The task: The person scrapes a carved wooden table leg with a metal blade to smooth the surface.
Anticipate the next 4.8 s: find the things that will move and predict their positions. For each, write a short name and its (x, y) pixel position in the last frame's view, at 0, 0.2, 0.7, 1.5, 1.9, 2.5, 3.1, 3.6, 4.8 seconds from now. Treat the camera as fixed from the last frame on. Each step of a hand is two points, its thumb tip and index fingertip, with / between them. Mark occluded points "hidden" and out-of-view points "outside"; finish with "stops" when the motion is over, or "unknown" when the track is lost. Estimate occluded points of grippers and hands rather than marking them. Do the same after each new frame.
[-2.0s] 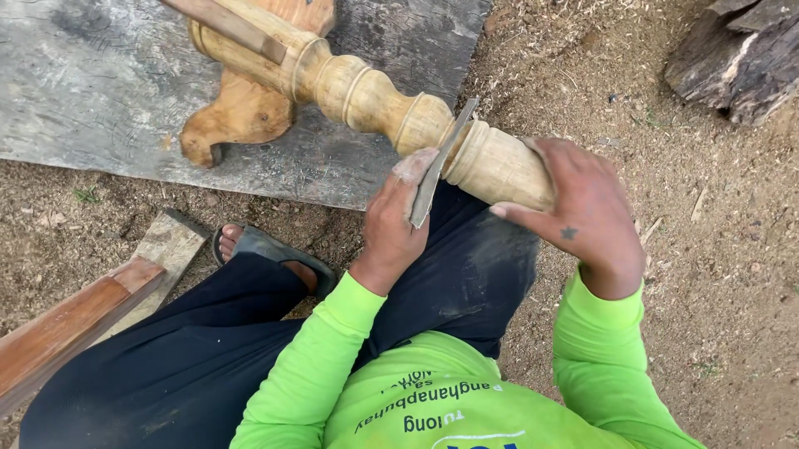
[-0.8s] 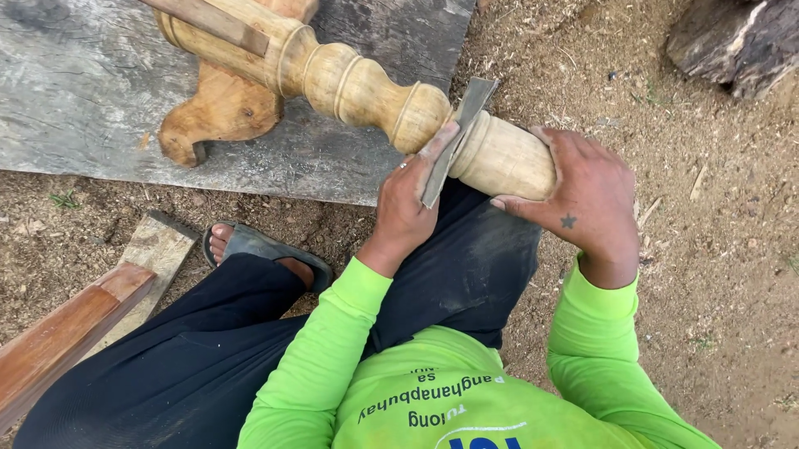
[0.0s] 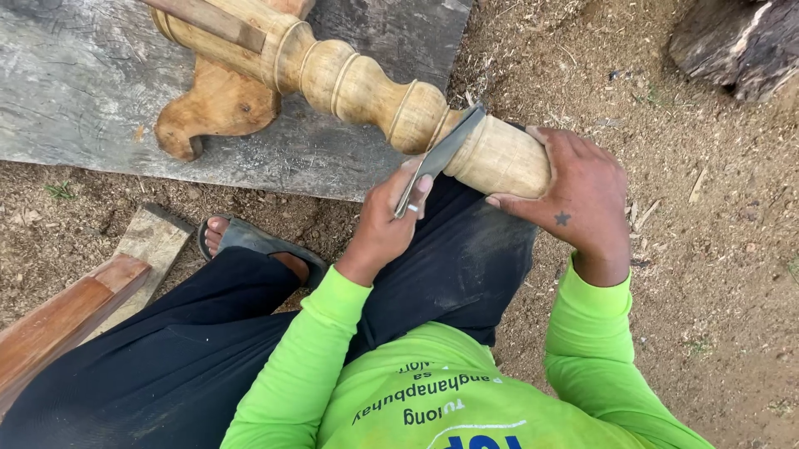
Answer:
flat gray scraping sheet: (442, 155) (400, 120) (454, 144) (441, 150) (454, 132) (459, 136) (463, 141) (456, 157) (454, 162)
left hand: (430, 181)/(432, 155) (390, 161)/(398, 155) (440, 172)/(440, 137) (435, 178)/(433, 146) (437, 167)/(438, 133) (435, 173)/(443, 125) (437, 179)/(442, 136) (429, 193)/(439, 150) (435, 192)/(443, 152)

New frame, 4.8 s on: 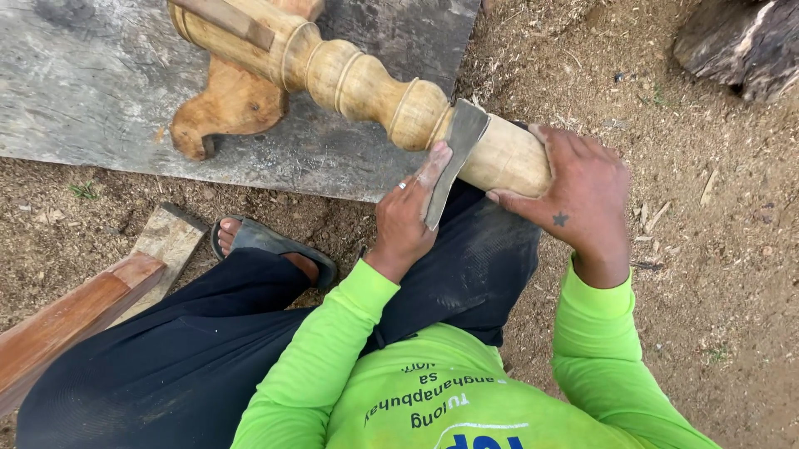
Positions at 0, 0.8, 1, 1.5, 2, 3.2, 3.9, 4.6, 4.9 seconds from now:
carved wooden pedestal table leg: (363, 86) (359, 83) (364, 79) (356, 83) (361, 81) (356, 82) (355, 81) (356, 73) (351, 74)
flat gray scraping sheet: (456, 157) (462, 133) (462, 141) (472, 122) (432, 73) (457, 111) (455, 118) (464, 106) (464, 58)
left hand: (437, 187)/(444, 147) (436, 173)/(445, 124) (432, 182)/(444, 130) (426, 160)/(446, 116) (415, 118)/(418, 90) (431, 158)/(440, 117) (422, 166)/(436, 112) (418, 148)/(437, 109) (425, 107)/(443, 74)
right hand: (490, 201)/(535, 129) (487, 193)/(534, 124) (488, 193)/(535, 120) (485, 197)/(533, 126) (484, 193)/(533, 125) (480, 197)/(528, 124) (479, 195)/(529, 126) stops

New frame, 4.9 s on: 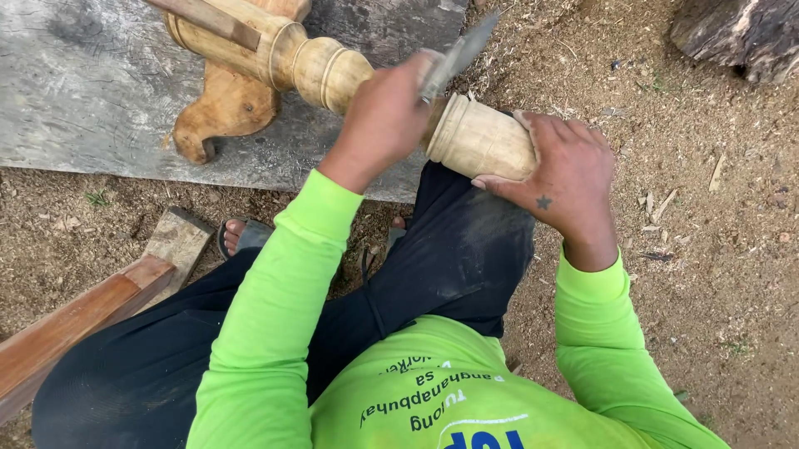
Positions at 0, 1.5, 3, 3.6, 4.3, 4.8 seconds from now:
flat gray scraping sheet: (457, 57) (454, 113) (463, 117) (443, 147) (460, 90) (443, 134)
left hand: (420, 108)/(437, 74) (416, 160)/(434, 105) (424, 156)/(436, 112) (417, 179)/(424, 139) (415, 128)/(440, 86) (417, 177)/(434, 126)

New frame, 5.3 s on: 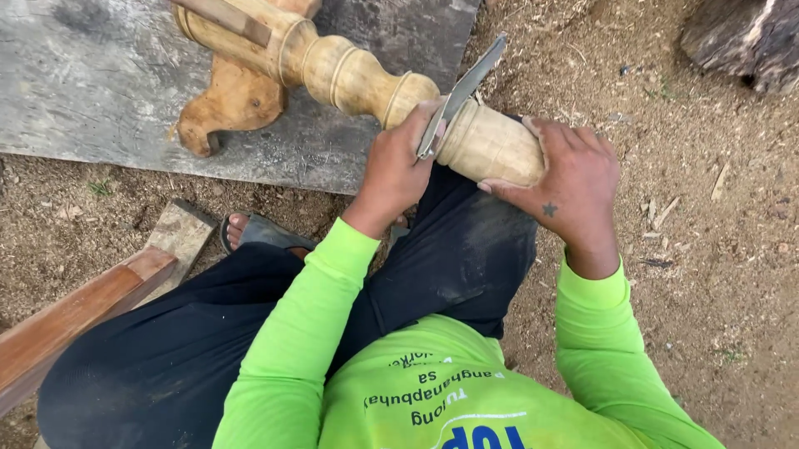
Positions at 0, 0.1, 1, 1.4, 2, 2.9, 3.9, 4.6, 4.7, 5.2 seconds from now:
carved wooden pedestal table leg: (360, 81) (359, 79) (362, 73) (338, 64) (363, 64) stops
flat gray scraping sheet: (461, 95) (457, 106) (443, 131) (378, 60) (407, 94) (461, 93) (394, 91) (448, 96) (447, 93) (441, 123)
left hand: (440, 130)/(444, 100) (437, 144)/(439, 112) (435, 159)/(433, 123) (376, 110)/(374, 93) (399, 132)/(391, 110) (438, 136)/(437, 98) (395, 128)/(388, 125) (429, 135)/(425, 107) (424, 136)/(425, 105) (422, 161)/(430, 124)
right hand: (480, 190)/(529, 122) (484, 190)/(531, 121) (486, 184)/(534, 118) (489, 183)/(535, 115) (489, 178)/(541, 112) (494, 176)/(539, 109) stops

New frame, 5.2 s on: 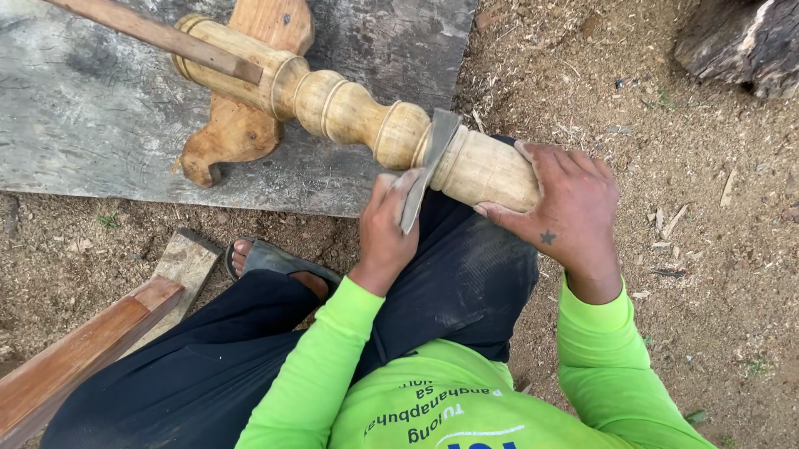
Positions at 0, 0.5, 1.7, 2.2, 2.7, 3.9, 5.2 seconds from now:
carved wooden pedestal table leg: (351, 112) (350, 117) (358, 106) (370, 104) (365, 94) (346, 97) (351, 101)
flat gray scraping sheet: (429, 165) (470, 132) outside hidden hidden (406, 119) (466, 155)
left hand: (413, 201)/(418, 167) (437, 169)/(448, 119) outside/(303, 20) unknown
right hand: (481, 213)/(521, 147) (479, 214)/(521, 149) (575, 198)/(576, 163) (582, 189)/(571, 164) (577, 210)/(596, 154) (485, 208)/(508, 123) (489, 211)/(513, 137)

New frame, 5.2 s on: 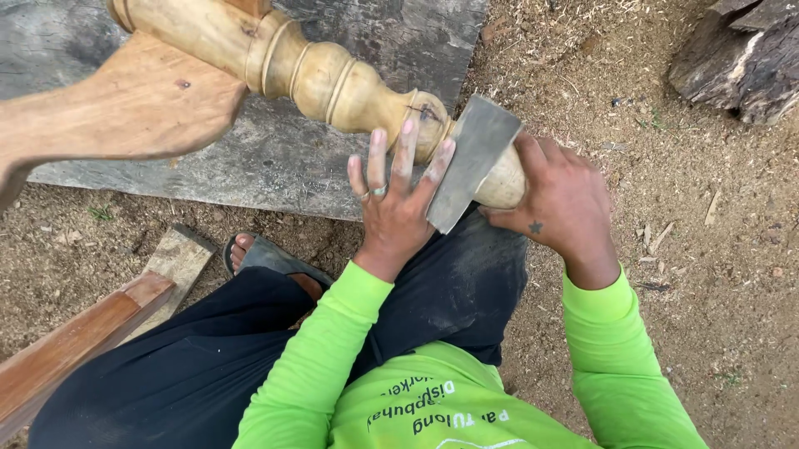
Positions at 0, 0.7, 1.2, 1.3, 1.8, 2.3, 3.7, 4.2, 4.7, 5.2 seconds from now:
carved wooden pedestal table leg: (357, 97) (334, 123) (350, 113) (349, 110) (346, 132) (353, 125) (347, 135) (347, 129) (346, 126) (345, 134)
flat gray scraping sheet: (472, 160) (401, 107) (474, 164) (472, 163) (481, 136) (472, 149) (465, 144) (464, 149) (449, 180) (457, 168)
left hand: (450, 171)/(452, 134) (407, 147)/(407, 117) (449, 200)/(457, 155) (454, 197)/(455, 150) (458, 180)/(456, 116) (454, 192)/(456, 138) (441, 168)/(444, 126) (437, 181)/(441, 130) (427, 208)/(431, 162) (440, 205)/(436, 157)
right hand: (490, 215)/(518, 143) (488, 219)/(510, 133) (490, 215)/(512, 133) (488, 210)/(512, 130) (492, 209)/(512, 131) (495, 189)/(512, 139) (484, 235)/(497, 146) stops

